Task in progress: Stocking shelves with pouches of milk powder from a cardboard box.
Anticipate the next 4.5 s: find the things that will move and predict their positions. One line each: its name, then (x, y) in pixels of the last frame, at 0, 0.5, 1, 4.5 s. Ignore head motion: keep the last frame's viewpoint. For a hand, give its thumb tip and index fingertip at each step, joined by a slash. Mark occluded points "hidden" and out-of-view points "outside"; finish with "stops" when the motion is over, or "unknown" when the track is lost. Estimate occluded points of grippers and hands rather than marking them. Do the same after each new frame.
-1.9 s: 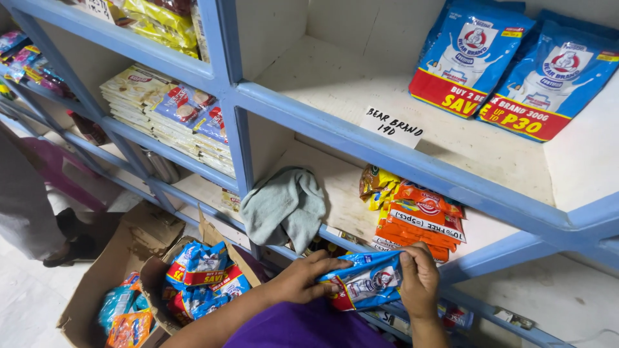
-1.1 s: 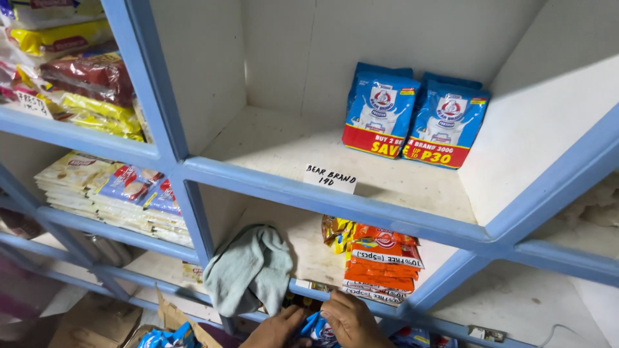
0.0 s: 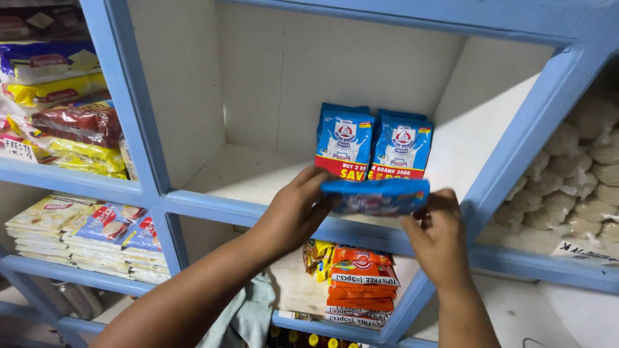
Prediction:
blue Bear Brand milk pouch with P30 banner: (375, 198) (386, 159) (391, 151) hidden
left hand: (334, 203)/(338, 178) (360, 152)/(355, 141) (366, 141)/(365, 125) outside
right hand: (398, 217)/(404, 208) (393, 174)/(399, 167) (396, 173)/(421, 154) (320, 278)/(317, 274)

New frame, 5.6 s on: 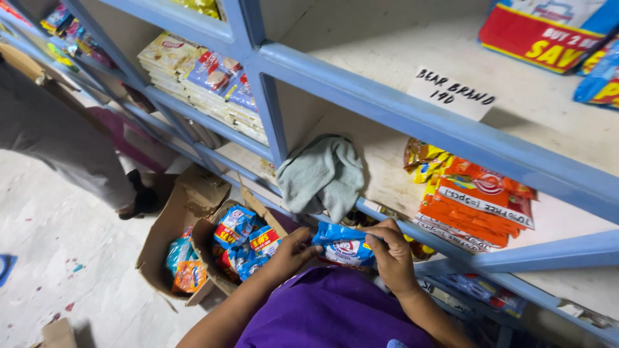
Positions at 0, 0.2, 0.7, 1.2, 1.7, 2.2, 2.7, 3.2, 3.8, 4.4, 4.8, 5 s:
blue Bear Brand milk pouch with SAVE banner: (344, 246) (356, 249) (366, 261) (379, 250) (404, 226) (542, 160) outside outside outside outside outside outside
left hand: (320, 251)/(316, 244) (328, 248)/(329, 232) (346, 246)/(343, 239) (361, 250)/(363, 243) (390, 230)/(396, 204) (511, 182)/(524, 153) outside/(613, 79) outside/(616, 58) (612, 48)/outside outside outside (515, 185)/(562, 173)
right hand: (366, 239)/(362, 235) (378, 244)/(373, 239) (390, 251)/(387, 246) (382, 258)/(388, 249) (419, 256)/(434, 231) outside outside outside (607, 127)/outside (590, 120)/(603, 122) (592, 130)/(608, 130) (590, 140)/(599, 127)

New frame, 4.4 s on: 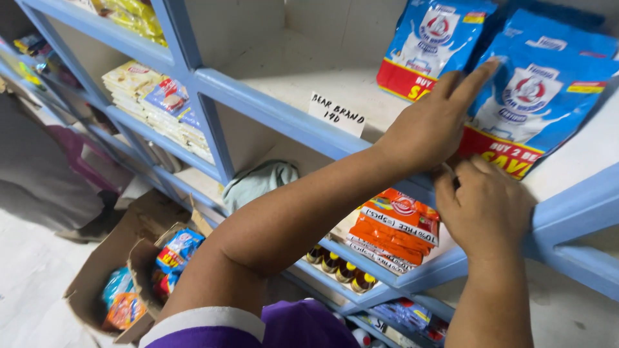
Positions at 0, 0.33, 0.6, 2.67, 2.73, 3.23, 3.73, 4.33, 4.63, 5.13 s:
blue Bear Brand milk pouch with SAVE banner: (527, 108) (509, 117) (551, 110) stops
blue Bear Brand milk pouch with SAVE banner: (180, 249) (180, 249) (180, 249) (176, 244) (175, 245) (179, 244) (151, 273) (278, 282) (300, 277) (283, 285)
left hand: (461, 112)/(491, 57) (461, 125)/(492, 82) (379, 221)/(403, 211) (169, 274)/(178, 266) (170, 274)/(177, 267) (164, 259)/(169, 256) (159, 289)/(162, 284) outside/(283, 338) (268, 334)/(279, 324) (278, 278)/(277, 244)
right hand: (440, 171)/(454, 173) (437, 178)/(450, 179) (438, 186)/(444, 176) unknown

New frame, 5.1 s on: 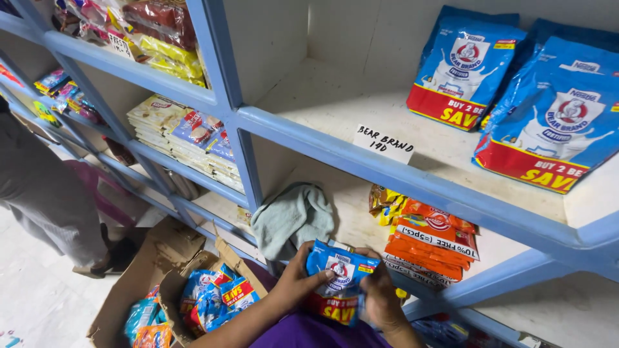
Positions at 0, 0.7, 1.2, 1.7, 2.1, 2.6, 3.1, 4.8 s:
blue Bear Brand milk pouch with SAVE banner: (338, 282) (314, 256) (318, 208) (354, 73) (370, 21) (383, 22) (385, 23) hidden
left hand: (333, 276)/(326, 248) (307, 248)/(297, 229) (306, 203)/(293, 174) (325, 74)/(316, 58) (346, 25)/(332, 17) (367, 12)/(361, 7) (360, 29)/outside (219, 292)/(219, 286)
right hand: (356, 281)/(354, 256) (320, 278)/(324, 256) (354, 203)/(358, 193) (388, 34)/(397, 44) outside (422, 11)/(424, 6) (417, 21)/outside unknown

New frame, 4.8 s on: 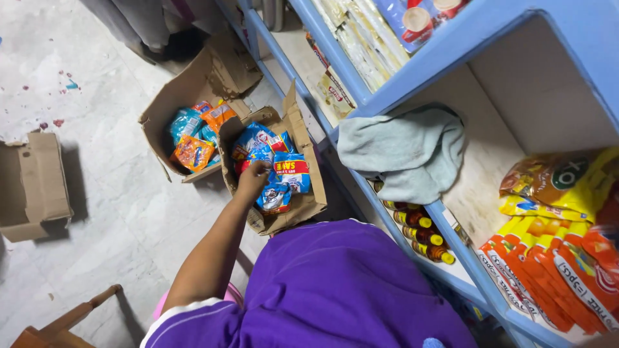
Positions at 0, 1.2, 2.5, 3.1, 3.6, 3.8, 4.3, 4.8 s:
blue Bear Brand milk pouch with P30 banner: (274, 196) (288, 189) (477, 294) (464, 258) (482, 282) (470, 283) (530, 285) (458, 251)
left hand: (268, 173)/(270, 166) (291, 187)/(294, 184) (502, 286)/(514, 283) (520, 263)/(521, 252) (483, 263)/(481, 250) (481, 262)/(481, 252) (513, 302)/(524, 244) (444, 275)/(460, 246)

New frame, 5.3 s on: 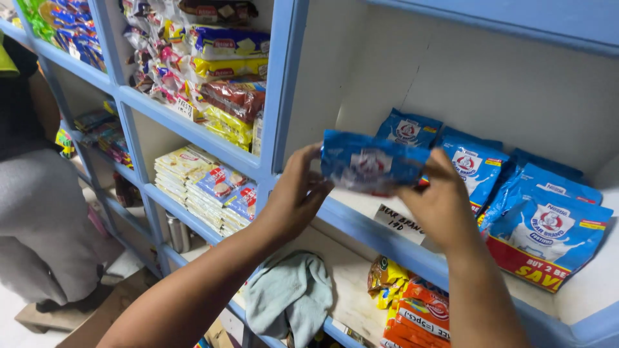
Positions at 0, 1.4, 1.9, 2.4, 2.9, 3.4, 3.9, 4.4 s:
blue Bear Brand milk pouch with P30 banner: (373, 165) (356, 131) (361, 123) (372, 117) (366, 118) (363, 117) (348, 122) hidden
left hand: (328, 187)/(325, 151) (337, 153)/(331, 124) (347, 143)/(340, 118) (355, 142)/(357, 112) (349, 155)/(354, 150) (354, 159)/(353, 149) (344, 170)/(353, 156) (166, 347)/(170, 336)
right hand: (387, 191)/(396, 171) (375, 158)/(374, 148) (370, 159)/(365, 148) (370, 162)/(363, 156) (373, 166)/(364, 163) (383, 144)/(375, 140) (404, 128)/(399, 125) (300, 250)/(294, 248)

